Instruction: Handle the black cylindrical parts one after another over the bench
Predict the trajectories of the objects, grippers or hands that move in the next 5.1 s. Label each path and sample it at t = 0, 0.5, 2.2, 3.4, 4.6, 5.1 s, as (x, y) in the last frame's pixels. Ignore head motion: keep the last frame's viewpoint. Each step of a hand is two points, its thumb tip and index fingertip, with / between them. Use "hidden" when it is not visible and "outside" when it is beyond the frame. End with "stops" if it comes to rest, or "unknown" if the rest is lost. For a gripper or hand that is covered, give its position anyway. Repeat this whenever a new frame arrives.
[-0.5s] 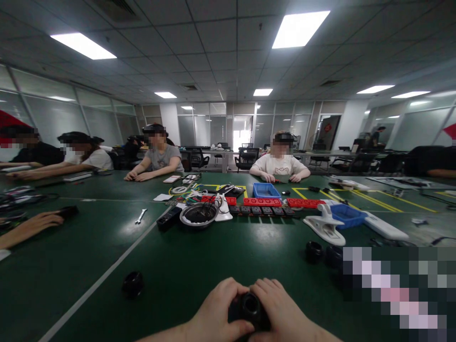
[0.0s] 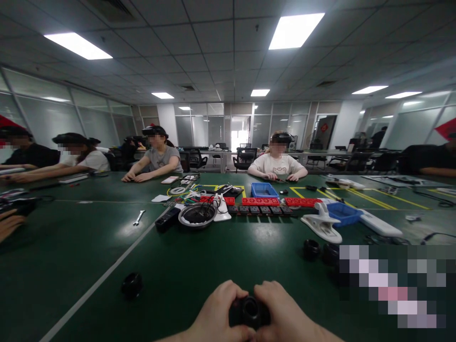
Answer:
black cylindrical pipe fitting: (249, 313) (252, 313) (245, 304) (246, 298) (245, 296) (244, 294)
left hand: (247, 339)/(247, 306) outside/(255, 289) (253, 337)/(249, 291) (246, 314)/(251, 286) (240, 307)/(246, 286) (239, 309)/(245, 285)
right hand: outside/(256, 313) (266, 337)/(251, 311) (283, 257)/(271, 268) (250, 323)/(251, 301) (251, 320)/(246, 296) (254, 325)/(245, 293)

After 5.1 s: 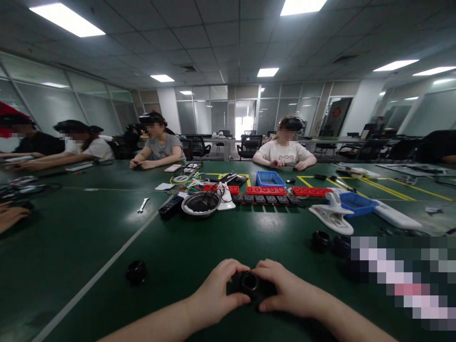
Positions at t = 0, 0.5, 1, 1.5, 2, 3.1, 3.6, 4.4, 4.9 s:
left hand: (245, 300)/(251, 276) (246, 298)/(243, 274) (251, 317)/(248, 284) (251, 308)/(250, 272) (250, 304)/(245, 276) (252, 308)/(247, 267) (252, 303)/(252, 274) (252, 304)/(248, 278) (252, 305)/(250, 267)
right hand: (260, 315)/(250, 283) (246, 307)/(251, 279) (254, 317)/(256, 291) (263, 319)/(245, 277) (245, 315)/(252, 285) (252, 320)/(250, 278) (257, 311)/(253, 287) (248, 306)/(257, 288) (265, 304)/(251, 270)

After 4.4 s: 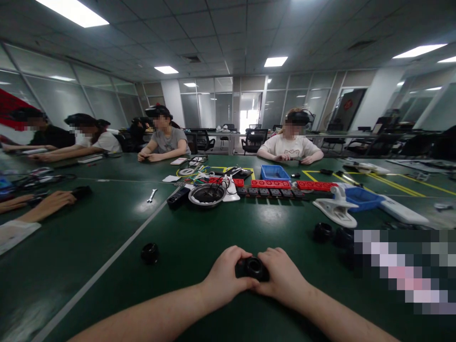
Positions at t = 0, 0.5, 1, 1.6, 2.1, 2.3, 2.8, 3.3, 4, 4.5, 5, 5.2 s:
left hand: (256, 284)/(252, 262) (256, 285)/(255, 252) (255, 284)/(258, 259) (251, 284)/(259, 257) (252, 280)/(248, 255) (253, 282)/(259, 257) (254, 287)/(250, 260) (256, 292)/(260, 261) (256, 286)/(255, 261) (254, 284)/(256, 256) (256, 285)/(248, 259) (254, 283)/(251, 258)
right hand: (252, 286)/(260, 272) (268, 284)/(255, 255) (261, 288)/(259, 267) (269, 293)/(257, 271) (252, 282)/(254, 264) (264, 289)/(251, 263) (254, 286)/(258, 274) (265, 294)/(256, 273) (266, 294)/(255, 270) (261, 298)/(252, 265) (249, 290)/(255, 267) (255, 294)/(251, 264)

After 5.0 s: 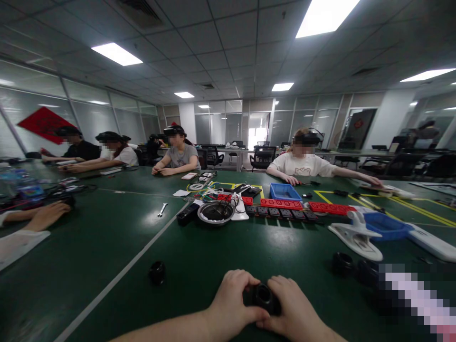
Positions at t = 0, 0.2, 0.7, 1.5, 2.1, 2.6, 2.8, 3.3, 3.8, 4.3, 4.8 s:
black cylindrical pipe fitting: (262, 297) (263, 297) (263, 300) (263, 300) (262, 301) (267, 308) (263, 302) (266, 306) (265, 304) (261, 296) (266, 306)
left hand: (268, 324)/(259, 290) (265, 321)/(261, 290) (268, 324)/(262, 292) (264, 320)/(260, 290) (264, 322)/(259, 292) (268, 336)/(264, 298) (265, 328)/(259, 293) (267, 333)/(271, 295) (262, 324)/(269, 292) (263, 314)/(259, 286) (265, 331)/(264, 297)
right hand: (259, 329)/(266, 301) (267, 336)/(262, 297) (264, 326)/(269, 304) (264, 337)/(265, 299) (262, 329)/(269, 304) (269, 338)/(270, 310) (262, 337)/(267, 303) (278, 338)/(269, 310) (274, 341)/(264, 301) (256, 321)/(265, 297) (268, 338)/(271, 309)

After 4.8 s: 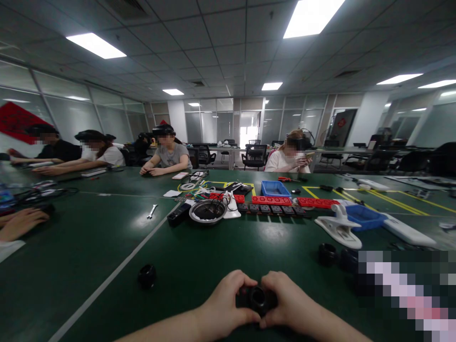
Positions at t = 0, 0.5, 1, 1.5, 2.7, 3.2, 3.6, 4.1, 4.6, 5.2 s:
left hand: (257, 323)/(256, 291) (256, 320)/(254, 288) (253, 314)/(260, 283) (254, 315)/(251, 287) (256, 316)/(254, 284) (258, 318)/(256, 281) (259, 313)/(252, 284) (257, 317)/(261, 286) (255, 314)/(252, 284) (257, 315)/(251, 284)
right hand: (260, 329)/(262, 301) (265, 324)/(262, 300) (266, 325)/(254, 291) (252, 321)/(257, 294) (258, 317)/(259, 298) (268, 325)/(252, 285) (257, 318)/(260, 295) (270, 321)/(260, 298) (257, 324)/(254, 292) (255, 314)/(259, 296)

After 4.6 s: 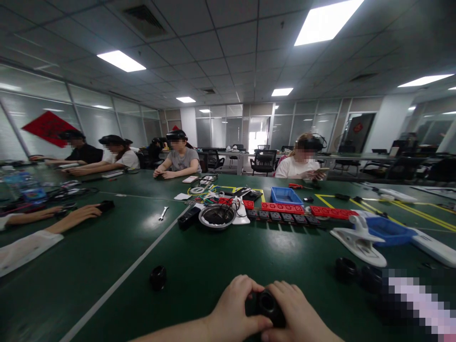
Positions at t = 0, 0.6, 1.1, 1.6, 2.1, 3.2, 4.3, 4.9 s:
black cylindrical pipe fitting: (266, 306) (264, 304) (269, 312) (267, 310) (265, 306) (269, 314) (265, 306) (269, 317)
left hand: (266, 329)/(263, 296) (269, 330)/(261, 296) (272, 339)/(270, 300) (270, 337)/(272, 299) (266, 331)/(262, 294) (271, 341)/(264, 304) (271, 331)/(268, 293) (273, 340)/(273, 305)
right hand: (268, 340)/(265, 305) (266, 329)/(270, 310) (277, 339)/(273, 314) outside/(266, 311) (265, 336)/(266, 306) (269, 341)/(274, 318) (263, 334)/(268, 312) outside/(271, 320)

